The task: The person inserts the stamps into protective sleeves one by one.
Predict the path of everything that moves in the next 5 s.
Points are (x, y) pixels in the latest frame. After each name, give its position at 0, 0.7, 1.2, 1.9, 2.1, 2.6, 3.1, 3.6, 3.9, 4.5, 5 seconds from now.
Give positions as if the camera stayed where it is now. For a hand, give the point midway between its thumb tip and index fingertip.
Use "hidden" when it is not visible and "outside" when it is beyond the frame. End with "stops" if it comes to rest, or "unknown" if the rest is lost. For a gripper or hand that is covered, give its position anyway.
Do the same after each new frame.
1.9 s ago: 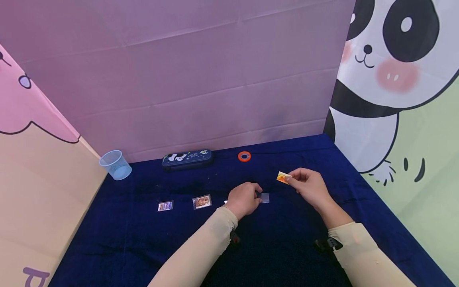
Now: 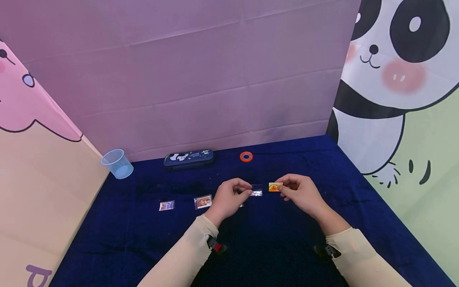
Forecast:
yellow-orange stamp: (275, 187) (260, 197) (254, 205) (252, 203) (252, 204) (251, 207) (250, 210) (251, 210) stops
clear plastic stamp sleeve: (255, 191) (240, 203) (236, 206) (239, 210) stops
left hand: (259, 189) (244, 200) (241, 206) (241, 208) (241, 208) (241, 208) (242, 209) stops
right hand: (284, 184) (270, 194) (264, 202) (263, 202) (263, 202) (262, 204) (262, 208) (261, 210) stops

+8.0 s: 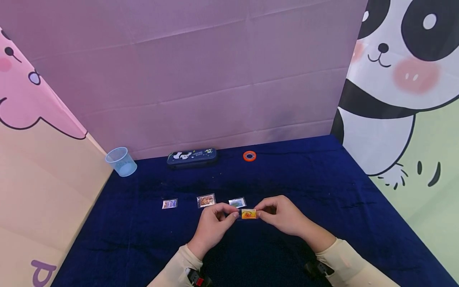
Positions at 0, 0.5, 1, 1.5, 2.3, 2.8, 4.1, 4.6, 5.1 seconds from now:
right hand: (263, 212) (263, 214) (263, 212) (264, 214) (264, 214) (264, 213) (263, 212) (263, 209) (272, 197)

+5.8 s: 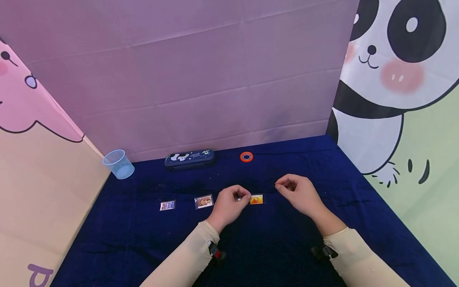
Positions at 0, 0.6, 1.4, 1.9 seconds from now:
yellow-orange stamp: (257, 199) (265, 195) stops
clear plastic stamp sleeve: (257, 199) (266, 195) stops
left hand: (258, 194) (266, 191) stops
right hand: (283, 184) (291, 182) stops

